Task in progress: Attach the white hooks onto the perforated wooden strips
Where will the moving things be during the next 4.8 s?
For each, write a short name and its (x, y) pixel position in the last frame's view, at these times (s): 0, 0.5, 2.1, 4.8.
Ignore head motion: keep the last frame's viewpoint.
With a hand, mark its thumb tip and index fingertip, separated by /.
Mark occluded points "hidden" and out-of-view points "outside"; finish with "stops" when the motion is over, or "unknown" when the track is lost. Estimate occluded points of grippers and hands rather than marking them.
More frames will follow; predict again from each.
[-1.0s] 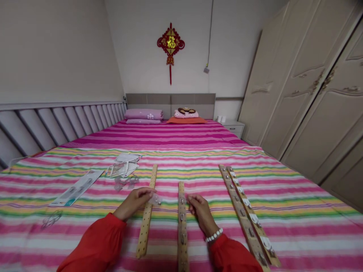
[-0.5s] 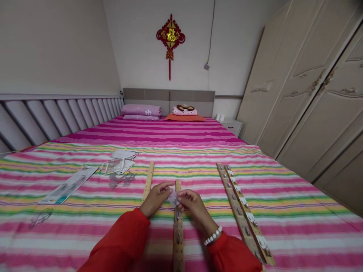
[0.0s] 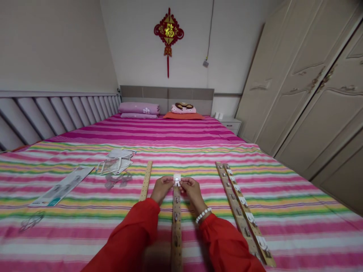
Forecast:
clear adhesive hook: (177, 181) (177, 186) (176, 188) hidden
left hand: (178, 182)/(174, 180) (178, 186)/(176, 185) (178, 189)/(180, 184) (172, 204)/(170, 195)
right hand: (179, 181)/(181, 181) (180, 186)/(180, 185) (176, 186)/(173, 183) unknown

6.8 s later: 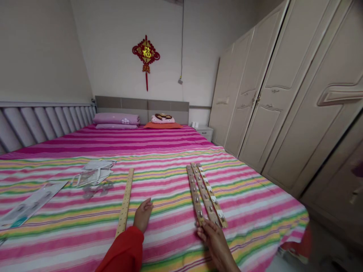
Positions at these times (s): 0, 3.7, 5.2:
perforated wooden strip: (125, 206) (157, 200) (158, 208)
pile of clear adhesive hooks: (98, 190) (120, 192) (117, 196)
left hand: (154, 203)/(151, 199) (124, 192)/(121, 190) (119, 200)/(116, 202)
right hand: (201, 221)/(200, 221) (157, 209)/(159, 207) (161, 207)/(160, 207)

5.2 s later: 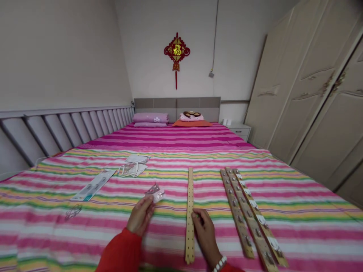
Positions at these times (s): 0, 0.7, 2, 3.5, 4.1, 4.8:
clear adhesive hook: (158, 196) (191, 233) (190, 242) stops
left hand: (155, 197)/(152, 197) (193, 221)/(189, 221) (189, 236)/(187, 235) (195, 234)/(186, 238) (188, 227)/(185, 230) (147, 200)/(144, 201)
right hand: (194, 213)/(192, 212) (195, 235)/(196, 238) (193, 239)/(195, 252) (188, 245)/(198, 253) (193, 246)/(203, 255) (199, 233)/(205, 244)

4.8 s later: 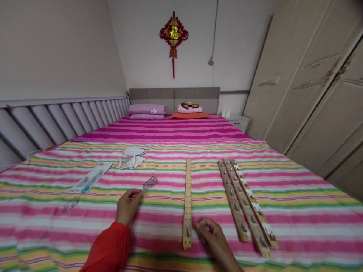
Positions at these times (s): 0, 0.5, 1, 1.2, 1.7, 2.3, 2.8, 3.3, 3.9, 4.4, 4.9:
clear adhesive hook: (142, 193) (185, 207) (190, 206) (189, 207) (188, 209) stops
left hand: (144, 192)/(141, 193) (185, 201)/(184, 200) (189, 203)/(185, 203) (188, 205)/(185, 204) (187, 206)/(184, 205) (185, 207)/(183, 205) (188, 201)/(182, 205) (191, 204)/(184, 204) (175, 192)/(171, 196) (147, 186)/(144, 185) (144, 188)/(141, 189)
right hand: (196, 222)/(201, 231) (188, 206)/(188, 205) (192, 206)/(194, 207) (191, 206)/(193, 209) (190, 207)/(193, 211) (190, 208)/(193, 210) (189, 210)/(194, 207) (186, 212)/(193, 209) (190, 202)/(192, 207) stops

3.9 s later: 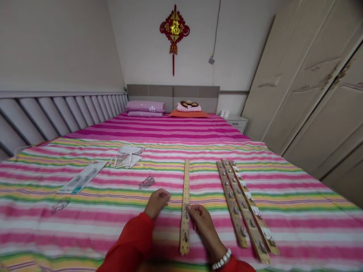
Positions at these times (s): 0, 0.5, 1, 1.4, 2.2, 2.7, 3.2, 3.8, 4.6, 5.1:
clear adhesive hook: hidden (138, 187) (136, 190) (141, 188) (180, 197) (187, 198) (186, 193) stops
left hand: (172, 194)/(168, 197) (143, 186)/(140, 186) (140, 189)/(137, 190) (142, 188)/(140, 189) (181, 199)/(177, 200) (187, 196)/(184, 196) (187, 193)/(182, 193) (186, 195)/(181, 193) (185, 193)/(182, 191) (186, 188)/(182, 192)
right hand: (188, 205)/(190, 209) (188, 205)/(190, 211) (188, 206)/(190, 211) (189, 207)/(190, 211) (194, 199)/(194, 202) (189, 193)/(188, 194) (189, 190)/(190, 191) (189, 190)/(190, 190) (188, 188)/(190, 192) (188, 187)/(189, 190)

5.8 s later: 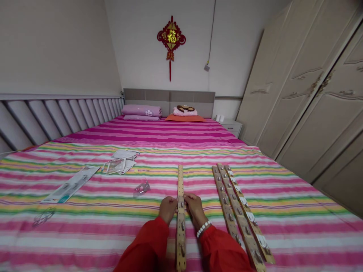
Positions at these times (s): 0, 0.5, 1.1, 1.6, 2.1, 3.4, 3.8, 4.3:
clear adhesive hook: hidden hidden hidden (152, 185) (150, 192) (178, 202) (178, 201) (181, 185)
left hand: (180, 198)/(177, 204) (169, 194)/(166, 199) (148, 182)/(146, 189) (150, 186)/(148, 189) (150, 196)/(151, 191) (175, 212)/(172, 211) (176, 204)/(175, 204) (180, 186)/(177, 185)
right hand: (183, 195)/(182, 197) (185, 193)/(185, 200) (185, 193)/(186, 201) (186, 194)/(187, 201) (187, 194)/(189, 200) (181, 207)/(183, 206) (181, 206)/(181, 202) (185, 186)/(187, 191)

